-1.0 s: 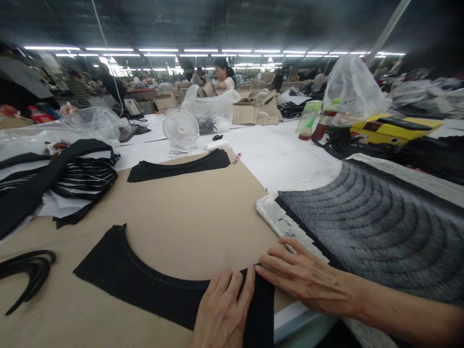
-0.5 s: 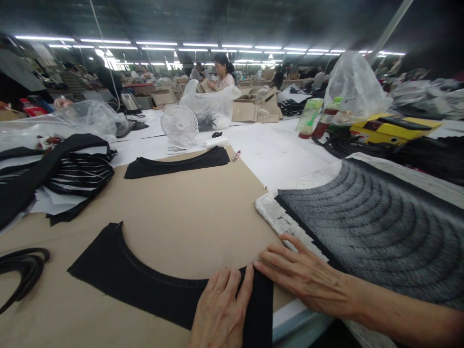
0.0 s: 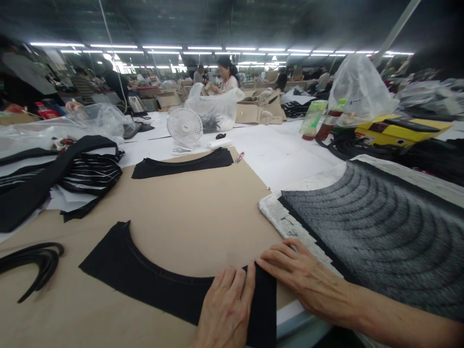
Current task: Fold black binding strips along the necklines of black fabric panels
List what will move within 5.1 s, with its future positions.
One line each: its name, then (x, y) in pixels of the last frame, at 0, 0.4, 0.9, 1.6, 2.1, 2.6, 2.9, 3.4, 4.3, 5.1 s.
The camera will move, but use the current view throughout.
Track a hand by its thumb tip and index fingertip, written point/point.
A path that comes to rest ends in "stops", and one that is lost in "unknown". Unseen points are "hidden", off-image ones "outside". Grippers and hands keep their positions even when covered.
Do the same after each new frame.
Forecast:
black neckline panel with binding: (180, 298) (177, 300) (170, 300) (159, 294) (176, 295) (180, 301) (192, 306) (200, 322) (158, 323) (156, 337)
left hand: (239, 291)/(254, 265) (239, 301)/(247, 275) (204, 288)/(220, 268) (202, 301)/(206, 281) (164, 304)/(164, 266) (169, 304)/(172, 266) (182, 314)/(189, 280) (188, 331)/(201, 296) (232, 314)/(237, 289) (246, 294)/(261, 293)
right hand: (288, 275)/(256, 262) (284, 281)/(250, 270) (279, 280)/(244, 268) unknown

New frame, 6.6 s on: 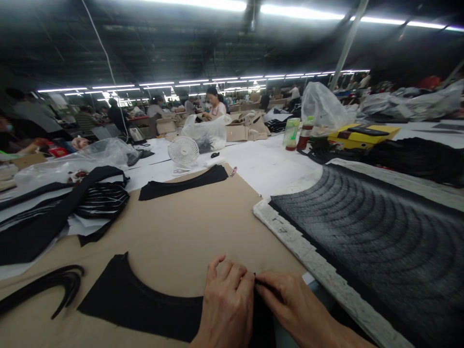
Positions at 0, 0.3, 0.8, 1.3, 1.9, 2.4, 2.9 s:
left hand: (246, 280)/(257, 284) (245, 278)/(254, 285) (243, 283)/(256, 277) (245, 304)/(258, 278) (245, 304)/(258, 273) stops
right hand: (258, 285)/(248, 295) (259, 286)/(255, 303) (272, 285)/(266, 289) (265, 273)/(254, 274) (266, 270)/(261, 277) (276, 282)/(262, 280) (282, 293)/(262, 282)

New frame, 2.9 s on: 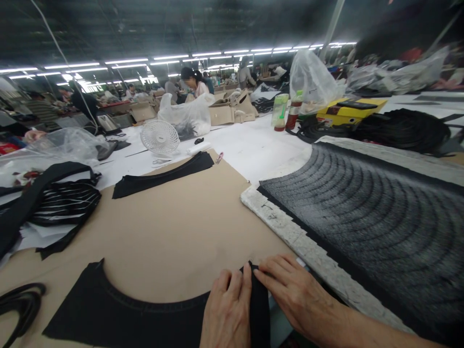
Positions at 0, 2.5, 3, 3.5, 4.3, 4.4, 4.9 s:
black neckline panel with binding: (163, 325) (134, 301) (132, 304) (188, 201) (170, 181) (173, 180) (192, 169)
left hand: (233, 297)/(249, 265) (153, 300)/(151, 270) (105, 297)/(104, 291) (126, 192)/(129, 193) unknown

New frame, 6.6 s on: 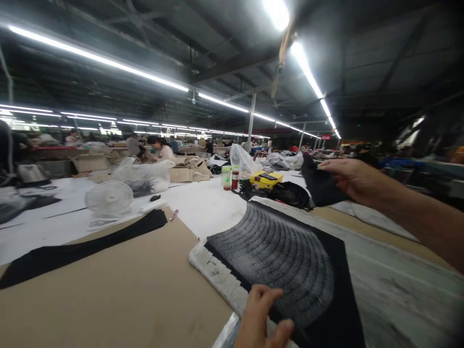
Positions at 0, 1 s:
black panel with grey-edged neckline: (321, 184) outside
left hand: (290, 325)/(283, 295) outside
right hand: (315, 166)/(315, 170) outside

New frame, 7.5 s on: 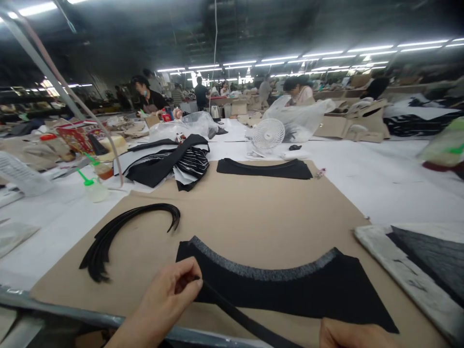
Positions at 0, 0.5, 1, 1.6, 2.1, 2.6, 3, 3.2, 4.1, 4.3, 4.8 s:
black binding strip: (250, 326) (266, 306) (280, 288) (273, 283) (276, 281) (275, 281) (275, 282) (276, 280) (274, 278) stops

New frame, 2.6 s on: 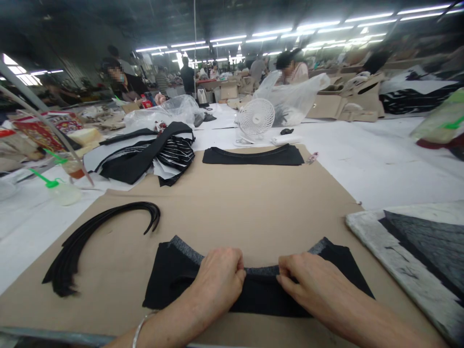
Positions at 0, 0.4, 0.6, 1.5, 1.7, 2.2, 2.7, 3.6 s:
left hand: (240, 270)/(243, 276) (240, 273)/(242, 276) (240, 274)/(243, 274) (240, 270)/(242, 275) (241, 269)/(243, 275) (240, 267)/(242, 275) (237, 270)/(238, 263) (263, 298)/(279, 284)

